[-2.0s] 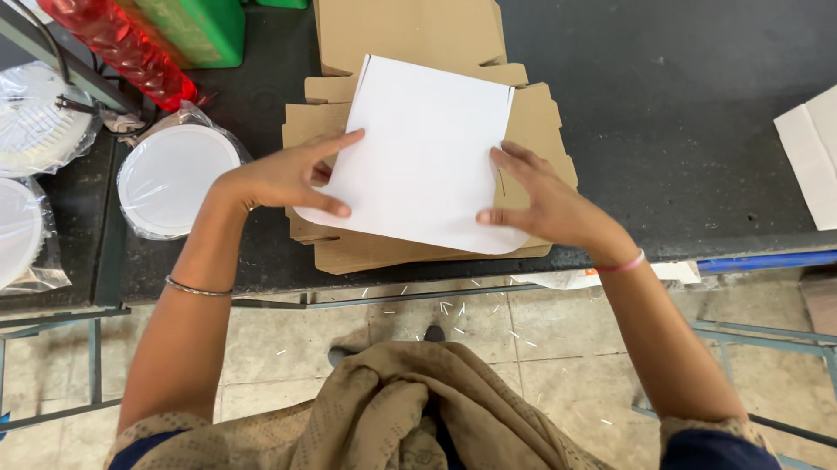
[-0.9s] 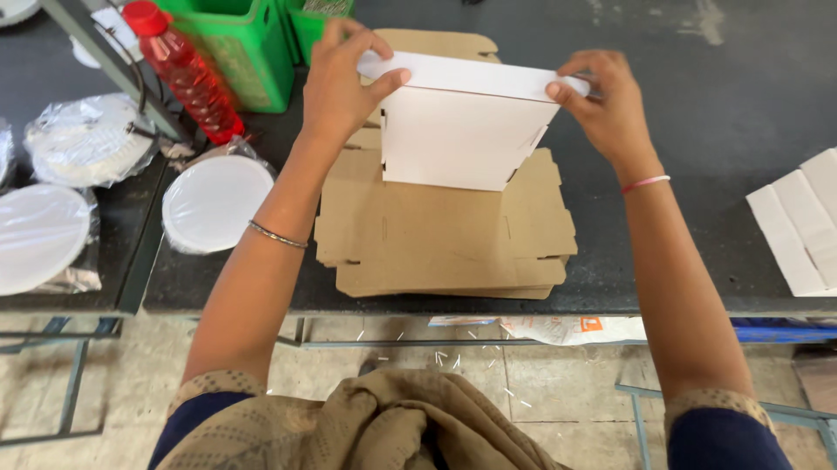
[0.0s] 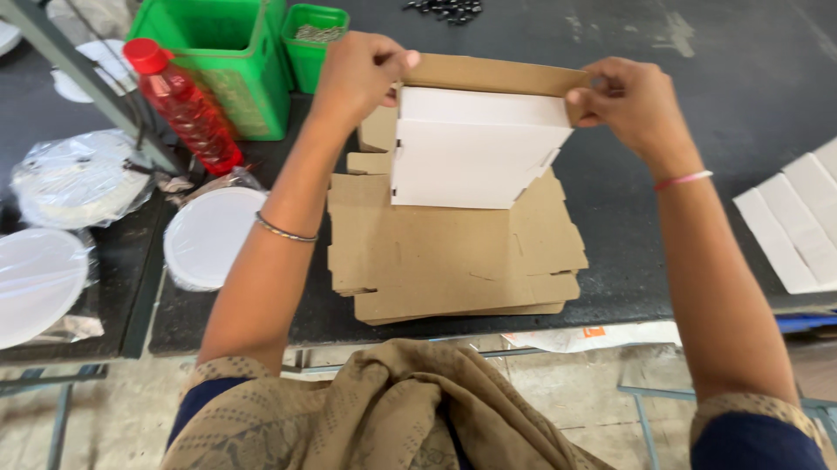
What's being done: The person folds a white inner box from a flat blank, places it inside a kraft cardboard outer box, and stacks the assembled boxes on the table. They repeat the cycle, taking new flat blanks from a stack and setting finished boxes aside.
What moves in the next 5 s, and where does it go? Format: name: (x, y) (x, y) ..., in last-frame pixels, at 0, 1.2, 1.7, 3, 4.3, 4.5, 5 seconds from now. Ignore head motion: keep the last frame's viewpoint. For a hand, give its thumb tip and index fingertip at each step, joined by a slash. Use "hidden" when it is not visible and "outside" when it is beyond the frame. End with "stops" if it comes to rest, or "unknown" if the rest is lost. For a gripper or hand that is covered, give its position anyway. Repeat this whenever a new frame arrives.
white cardboard mailer box: (477, 141) (485, 144) (486, 142) outside outside stops
left hand: (414, 54)/(405, 66) (438, 117)/(411, 100) (436, 123)/(408, 102) (756, 296)/(813, 257) (830, 140)/(812, 122) (816, 135)/(815, 126) (830, 127)/(824, 121)
right hand: (570, 91)/(581, 78) (514, 185)/(521, 183) (386, 193)/(385, 195) outside outside outside outside

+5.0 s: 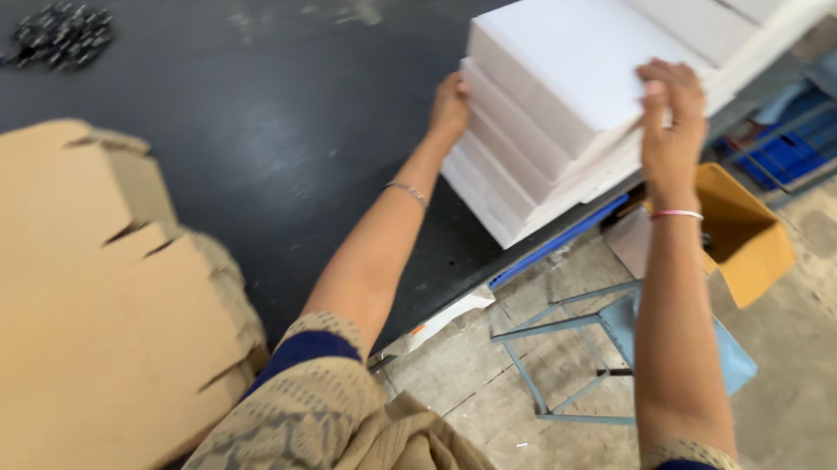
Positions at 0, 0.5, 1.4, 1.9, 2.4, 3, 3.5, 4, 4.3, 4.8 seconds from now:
white cardboard mailer box with kraft inside: (92, 307) (92, 307) (141, 303) (112, 296) (104, 319) (100, 320) (117, 304) (89, 320) (75, 334) outside
left hand: (470, 63)/(471, 55) (258, 235)/(210, 199) outside outside outside (114, 464)/(68, 439) outside (19, 339)/(16, 326) outside outside
right hand: (653, 85)/(639, 79) (441, 207)/(440, 187) (256, 324)/(296, 286) (233, 323)/(249, 293) (264, 332)/(257, 313) (131, 421)/(155, 370) (125, 276)/(140, 256) (68, 309)/(69, 290) (86, 216)/(103, 266) (272, 336)/(257, 348)

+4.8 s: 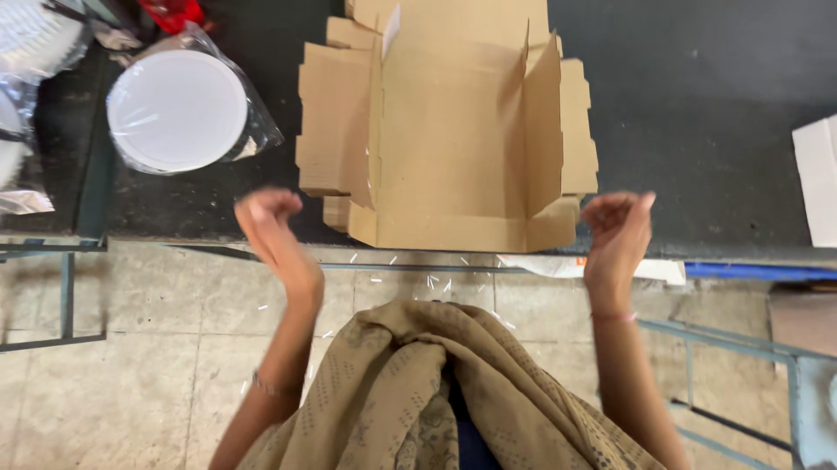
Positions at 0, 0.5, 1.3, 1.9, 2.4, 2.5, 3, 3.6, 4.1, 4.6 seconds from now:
white cardboard mailer box with kraft inside: (451, 124) (448, 119) (449, 115) (454, 98) (456, 95) (456, 93) (454, 93) (459, 94) stops
left hand: (255, 208)/(279, 196) (409, 243)/(415, 210) (399, 212)/(391, 174) (327, 15)/(353, 23) outside/(400, 26) (357, 6)/(388, 31) (364, 14)/(398, 18) outside/(408, 28) outside/(405, 22) outside/(403, 24)
right hand: (654, 196)/(607, 197) (466, 258)/(474, 225) (472, 241)/(452, 219) (484, 201)/(473, 195) (482, 205)/(468, 197) (480, 203)/(468, 196) (481, 207)/(469, 199) (572, 63)/(572, 63) (534, 46)/(530, 36) (476, 237)/(470, 218)

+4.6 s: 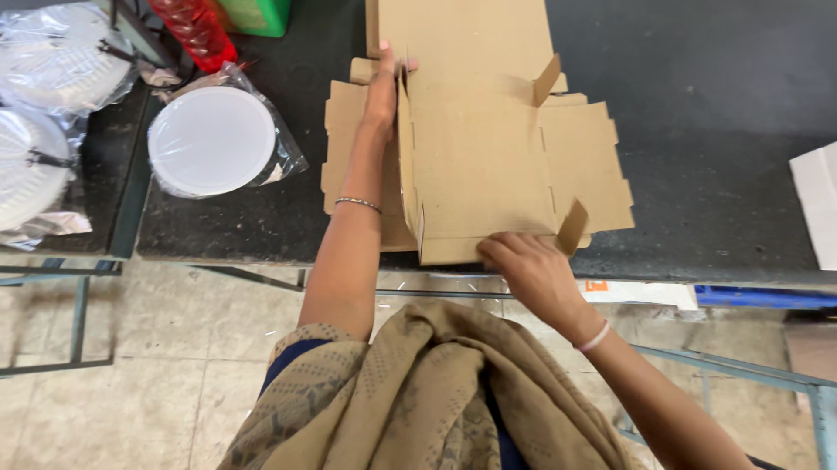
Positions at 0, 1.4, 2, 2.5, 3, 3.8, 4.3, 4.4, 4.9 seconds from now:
white cardboard mailer box with kraft inside: (473, 131) (499, 135) (486, 122) (503, 116) (482, 156) (427, 124) (455, 128) stops
left hand: (385, 32)/(423, 62) (446, 104)/(415, 74) (424, 145)/(386, 131) (488, 203)/(462, 181) (420, 145)/(424, 101) (426, 215)/(433, 213) (428, 211)/(435, 199) (433, 217)/(440, 194) (465, 280)/(442, 204)
right hand: (493, 261)/(487, 242) (458, 239)/(471, 228) (483, 213)/(484, 202) (499, 212)/(505, 199) (590, 200)/(559, 166) (520, 149)/(500, 126) (522, 174)/(510, 172) (520, 173)/(506, 171) (521, 183)/(519, 169)

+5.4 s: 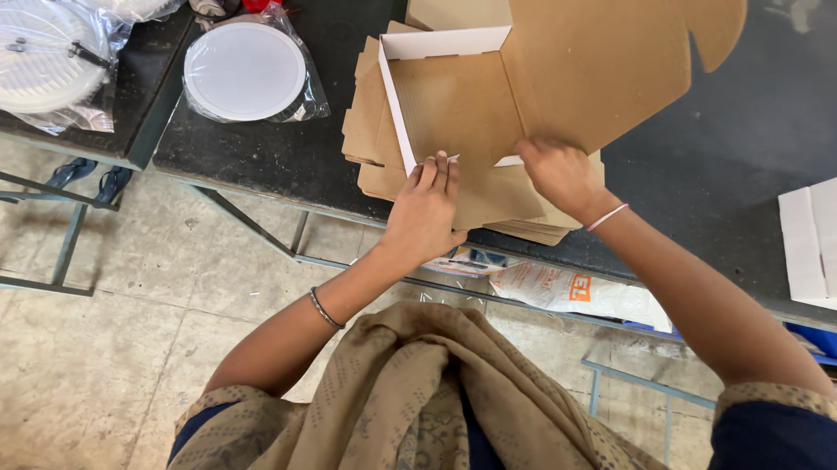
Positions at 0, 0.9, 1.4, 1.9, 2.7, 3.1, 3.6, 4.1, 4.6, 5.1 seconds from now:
white cardboard mailer box with kraft inside: (477, 102) (476, 96) (480, 91) (473, 92) (461, 94) (498, 95) (500, 95) (490, 110) (493, 78) (491, 79)
round white light in plastic bag: (245, 70) (245, 70) (245, 70) (245, 70) (245, 70) (245, 70) (252, 58) (520, 53) (484, 102) (484, 102)
left hand: (459, 236)/(448, 161) (455, 182)/(449, 173) (452, 166)/(454, 135) (453, 146)/(448, 95) (476, 161)/(461, 168) (362, 92)/(344, 48) (229, 52)/(203, 61) (451, 87)/(466, 50) (430, 18)/outside outside
right hand: (533, 160)/(522, 153) (563, 180)/(518, 155) (542, 155)/(530, 146) (522, 142)/(497, 110) (501, 164)/(504, 152) (552, 110)/(551, 100) (495, 129)/(493, 133) (569, 124)/(556, 126) (625, 83)/(625, 83) outside

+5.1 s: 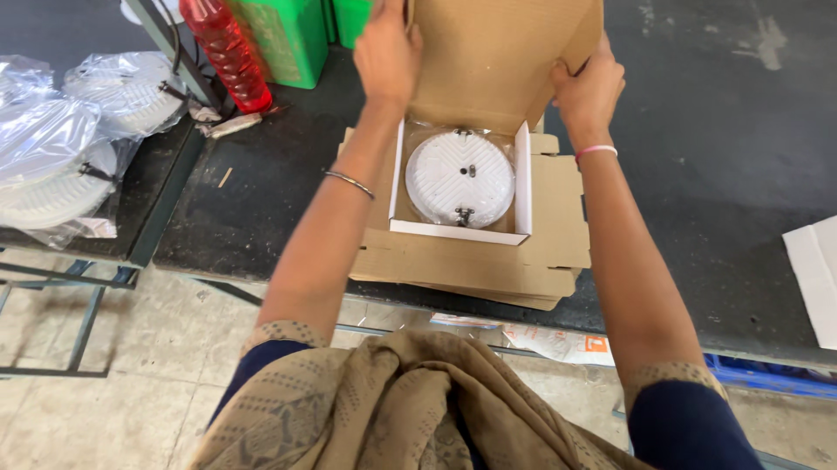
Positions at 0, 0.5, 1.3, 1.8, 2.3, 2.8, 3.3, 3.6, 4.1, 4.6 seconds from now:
white cardboard mailer box with kraft inside: (464, 157) (464, 186) (466, 166) (464, 146) (468, 141) (463, 145) (467, 151) (461, 152) outside outside
left hand: (424, 20)/outside (395, 176)/(402, 171) (384, 146)/(368, 92) (394, 91)/(389, 74) (409, 24)/(396, 33) (394, 102)/(389, 85) (418, 125)/(397, 78) (409, 142)/(391, 63) (760, 217)/(800, 172) outside
right hand: (556, 60)/(577, 34) (541, 195)/(527, 176) (568, 182)/(578, 135) (591, 132)/(595, 115) (596, 95)/(595, 91) (562, 160)/(572, 139) (552, 169)/(577, 173) (476, 303)/(478, 291) (557, 416)/(554, 396) outside/(670, 461)

